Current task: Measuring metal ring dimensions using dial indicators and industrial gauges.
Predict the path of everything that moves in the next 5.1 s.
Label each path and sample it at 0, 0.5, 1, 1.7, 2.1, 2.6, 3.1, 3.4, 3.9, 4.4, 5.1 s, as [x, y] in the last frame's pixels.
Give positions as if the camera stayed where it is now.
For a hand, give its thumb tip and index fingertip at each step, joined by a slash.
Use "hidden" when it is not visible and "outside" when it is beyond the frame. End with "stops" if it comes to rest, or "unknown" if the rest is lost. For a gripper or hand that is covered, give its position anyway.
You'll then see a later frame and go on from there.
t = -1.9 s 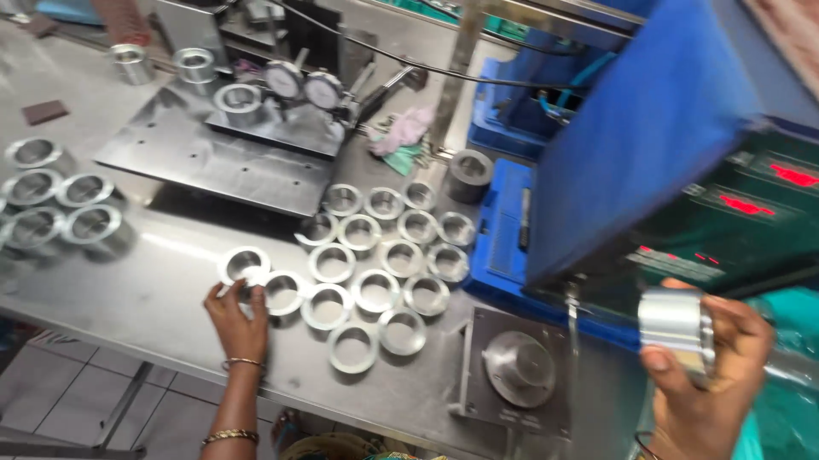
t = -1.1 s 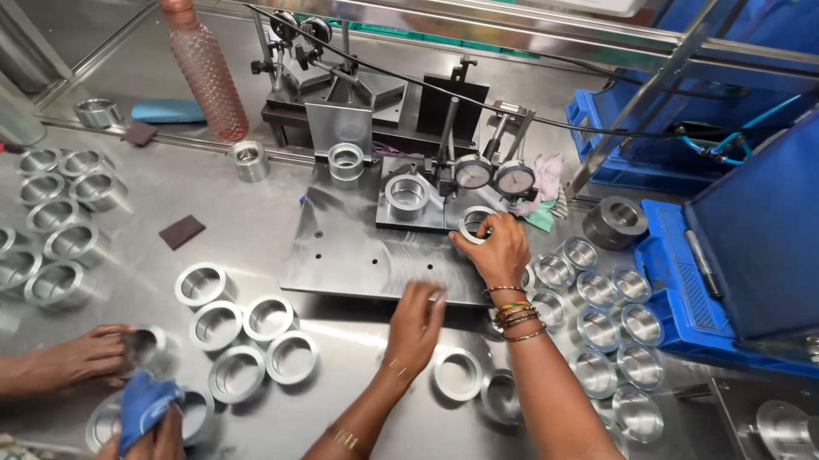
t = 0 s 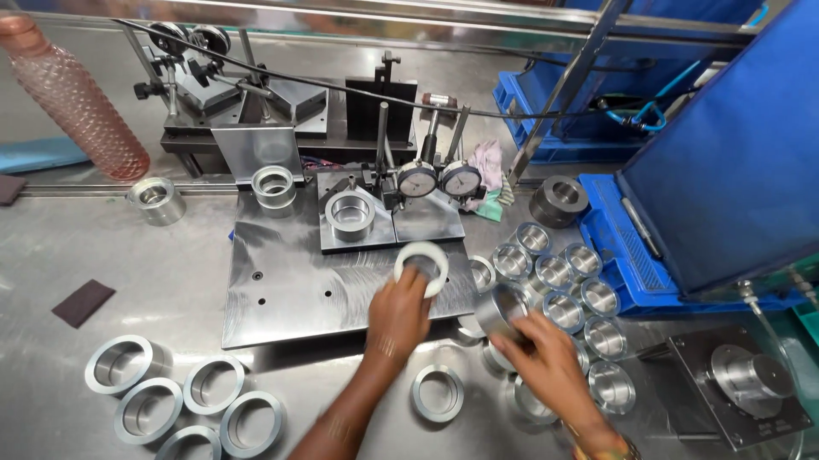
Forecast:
steel ring: [421, 268] [297, 442] hidden hidden hidden hidden hidden hidden hidden hidden hidden
steel ring: [438, 394] [438, 394] [438, 391] [453, 228] [432, 209] [426, 268] [328, 380] [310, 386] stops
steel ring: [502, 310] [433, 217] [428, 211] [381, 402] hidden hidden hidden hidden hidden hidden hidden
steel ring: [471, 325] [471, 325] [471, 325] [471, 325] [471, 325] [457, 347] [453, 273] [428, 212] [434, 210] [397, 419] [377, 424]
steel ring: [500, 356] [500, 356] [500, 356] [500, 356] [500, 356] [500, 356] [505, 353] [508, 351] [512, 348] [467, 252] [427, 214]
right hand: [495, 345]/[505, 334] [427, 243]/[430, 229] [455, 421]/[446, 392] [440, 262]/[455, 250] [439, 238]/[444, 229] [441, 371]/[454, 354] [453, 313]/[463, 306] [421, 247]/[426, 233] [494, 388]/[505, 362] [458, 285]/[467, 269] [507, 369]/[515, 361]

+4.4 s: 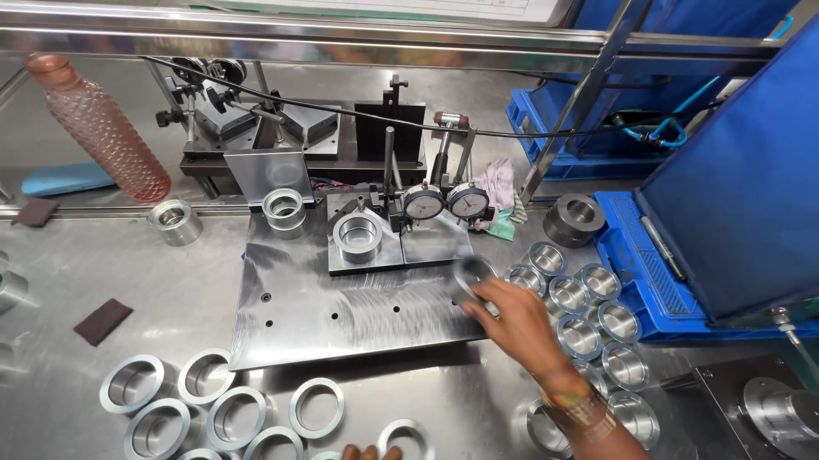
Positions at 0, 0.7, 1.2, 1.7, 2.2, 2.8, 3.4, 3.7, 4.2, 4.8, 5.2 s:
steel ring: [316, 408] [316, 408] [316, 408] [316, 408] [308, 403] [215, 392] stops
steel ring: [406, 443] [383, 450] [383, 450] [371, 444] [323, 448] hidden hidden hidden hidden hidden hidden
steel ring: [475, 276] [437, 234] [458, 415] [427, 434] [375, 417] [278, 459] [278, 459] hidden hidden hidden hidden
steel ring: [550, 429] [546, 430] [535, 401] [439, 255] [439, 259] hidden hidden hidden hidden hidden hidden
steel ring: [524, 327] [524, 327] [524, 327] [524, 327] [524, 327] [524, 327] [533, 340] [496, 278] [435, 232] [431, 310] [340, 431]
steel ring: [492, 295] [492, 295] [492, 295] [492, 295] [492, 295] [492, 295] [492, 311] [468, 432] [447, 424] [465, 437] [459, 271]
left hand: [407, 453]/[395, 453] [442, 259]/[445, 243] [451, 440]/[449, 437] outside/[413, 442] [384, 459]/[365, 429] [251, 419]/[235, 403] [496, 354]/[492, 330] [475, 401]/[462, 395] [421, 266]/[427, 242] [440, 349]/[434, 331] [348, 453]/[344, 438]
right hand: [466, 310]/[475, 293] [520, 396]/[529, 387] [539, 426]/[544, 416] [435, 278]/[443, 268] [433, 290]/[449, 279] [381, 453]/[373, 443] [531, 356]/[540, 350] [483, 312]/[495, 302] [454, 321]/[455, 310] [490, 455]/[489, 455] [453, 307]/[462, 295]

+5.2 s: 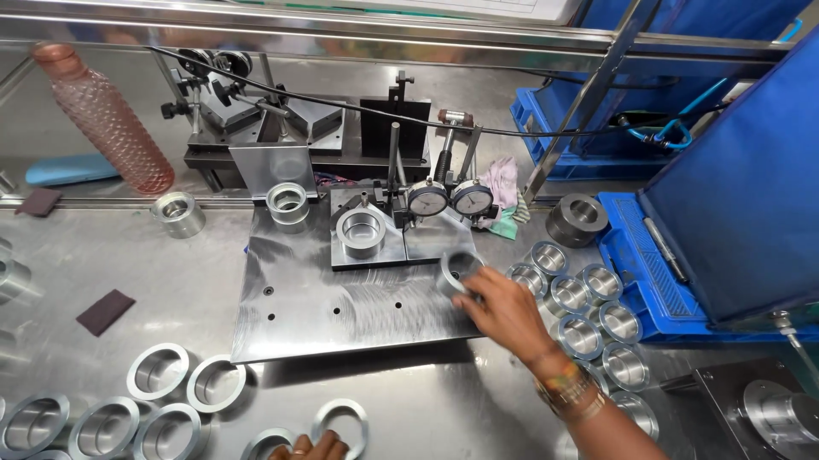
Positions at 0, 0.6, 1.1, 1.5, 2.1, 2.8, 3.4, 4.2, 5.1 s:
steel ring: [340, 428] [310, 406] [310, 406] [310, 406] [310, 406] [317, 400] [260, 395] [269, 389] [269, 389]
steel ring: [462, 270] [443, 234] [438, 308] [363, 442] hidden hidden hidden hidden hidden
steel ring: [527, 280] [524, 291] [522, 301] [443, 254] [440, 236] [396, 402] [318, 387] [324, 384] [324, 384]
steel ring: [599, 449] [599, 449] [599, 449] [599, 449] [599, 449] [510, 400] [439, 247] [449, 262] hidden
steel ring: [585, 388] [585, 388] [585, 388] [585, 388] [585, 388] [585, 388] [581, 384] [578, 381] [443, 228]
left hand: [348, 450]/[344, 435] [442, 262]/[450, 243] [441, 347]/[436, 336] [378, 450]/[365, 446] [447, 273]/[443, 259] [404, 439]/[394, 422] [343, 406]/[329, 385] [450, 295]/[447, 283] [454, 277]/[448, 248]
right hand: [455, 305]/[465, 293] [515, 302]/[528, 292] [515, 318]/[525, 316] [438, 280]/[447, 268] [545, 382]/[570, 389] [507, 435]/[514, 416] [431, 276]/[441, 264] [554, 406]/[572, 389] [469, 255]/[472, 244]

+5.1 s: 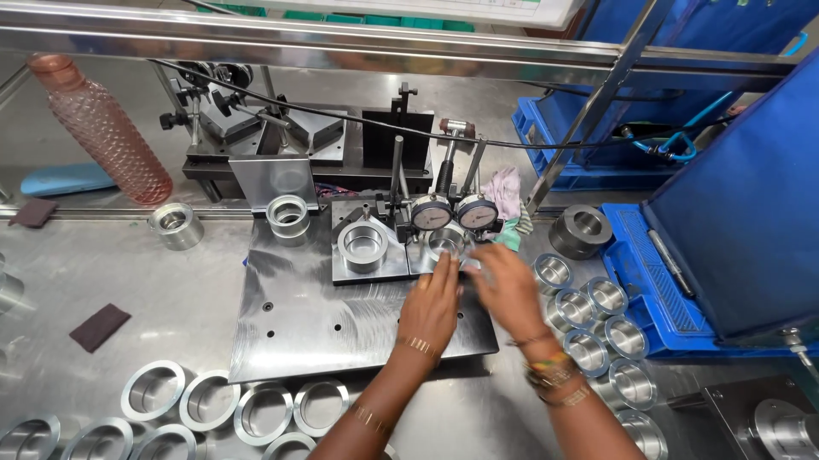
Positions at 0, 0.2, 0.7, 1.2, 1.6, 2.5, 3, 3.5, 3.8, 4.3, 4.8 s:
steel ring: [445, 245] [445, 239] [454, 283] [396, 418] [392, 405] stops
steel ring: [552, 271] [552, 271] [552, 274] [512, 270] [445, 249] [433, 367] [425, 442] stops
steel ring: [572, 307] [572, 307] [572, 307] [572, 307] [572, 307] [520, 281] [447, 245] [447, 247] [493, 417] hidden hidden
steel ring: [585, 351] [585, 351] [585, 351] [585, 351] [585, 351] [585, 351] [585, 351] [570, 318] [531, 283] [443, 247] [441, 235]
left hand: [456, 293]/[450, 263] [448, 269]/[450, 251] [456, 318]/[450, 300] [410, 444]/[403, 432] [443, 288]/[446, 256] unknown
right hand: [472, 270]/[475, 259] [538, 297]/[549, 289] [529, 295]/[552, 276] [508, 296]/[519, 284] [465, 276]/[463, 261] [506, 312]/[519, 300] [474, 265]/[475, 251] [553, 331]/[570, 324] [519, 310]/[530, 302] [442, 271]/[443, 255] [570, 305]/[593, 300]

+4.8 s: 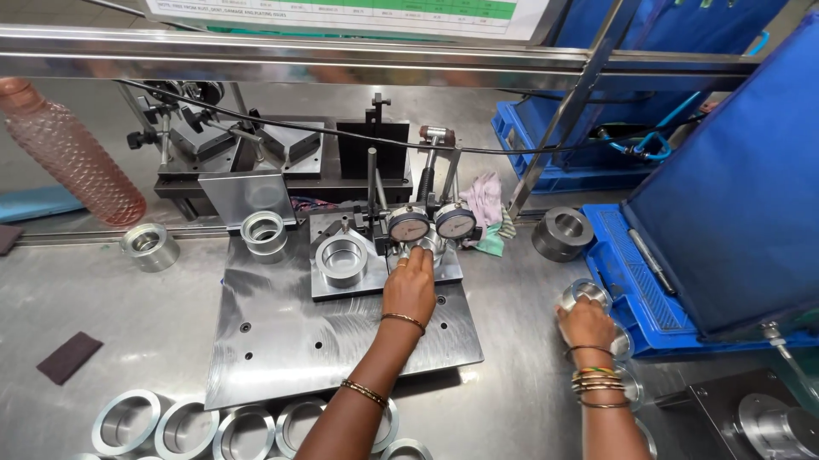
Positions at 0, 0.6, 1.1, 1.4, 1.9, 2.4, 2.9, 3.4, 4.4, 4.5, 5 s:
steel ring: [420, 245] [473, 401] [427, 415] [414, 412] stops
steel ring: [585, 299] [532, 287] [427, 263] [417, 250] [428, 242] [500, 409] [466, 415] [468, 419] hidden hidden hidden
steel ring: [608, 344] [608, 344] [608, 344] [608, 344] [611, 332] [535, 298] [413, 262] [421, 254] [490, 392] [475, 391] [473, 403]
steel ring: [616, 391] [616, 391] [616, 391] [616, 391] [616, 391] [616, 391] [616, 391] [616, 391] [438, 288] [421, 278] [413, 260]
left hand: [422, 276]/[426, 255] [480, 443]/[471, 427] [440, 421]/[417, 422] [435, 358]/[422, 357] [429, 268]/[432, 251] [502, 449]/[491, 425] [461, 431]/[446, 426] [429, 279]/[420, 254] [504, 434]/[487, 399] [501, 439]/[485, 394] outside/[494, 401]
right hand: [556, 308]/[579, 302] [528, 307]/[531, 295] [426, 291]/[427, 275] [421, 271]/[422, 255] [580, 339]/[605, 338] [524, 313]/[536, 306] [416, 287]/[418, 273] [484, 302]/[488, 293] [435, 317]/[443, 299] [419, 306]/[424, 290] [413, 271]/[416, 257]

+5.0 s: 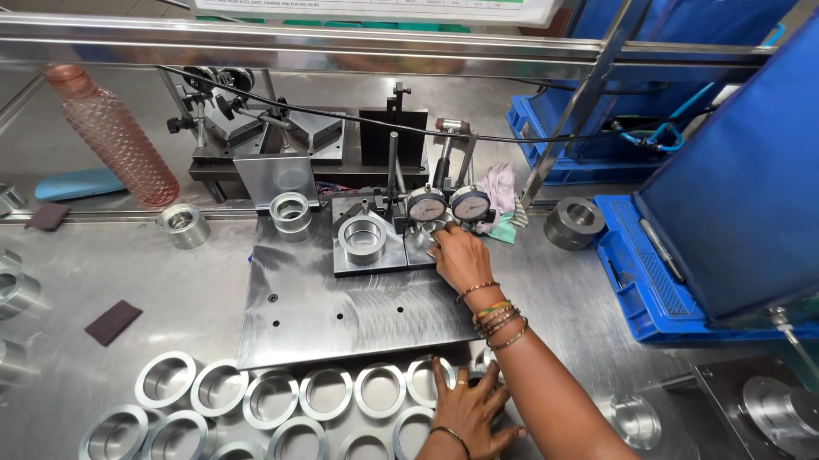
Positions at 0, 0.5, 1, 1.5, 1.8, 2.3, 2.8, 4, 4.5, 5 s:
steel ring: [489, 367] [485, 390] [485, 390] [485, 390] [485, 390] [485, 390] [485, 390] [485, 390] hidden hidden
steel ring: [435, 235] [547, 392] [516, 451] [516, 451] [516, 451] [516, 451] [516, 451] hidden hidden hidden
steel ring: [632, 420] [632, 420] [632, 420] [581, 356] [472, 266] [444, 228] [456, 272] hidden hidden hidden
pink and green cloth: [499, 198] [499, 198] [499, 198] [499, 198] [499, 198] [499, 198] [499, 198] [499, 198] [520, 182] [542, 232]
left hand: [522, 432]/[507, 378] outside/[513, 399] outside/[512, 429] outside/[505, 442] outside/[486, 438] [443, 454]/[465, 438] outside/[440, 445] [535, 352]/[518, 321] [515, 196]/[490, 166] [553, 275]/[539, 256]
right hand: [433, 250]/[436, 238] [525, 399]/[543, 386] [554, 453]/[581, 417] [565, 378]/[576, 370] [462, 296]/[473, 283] [437, 247]/[441, 234] [450, 301]/[462, 289] outside unknown

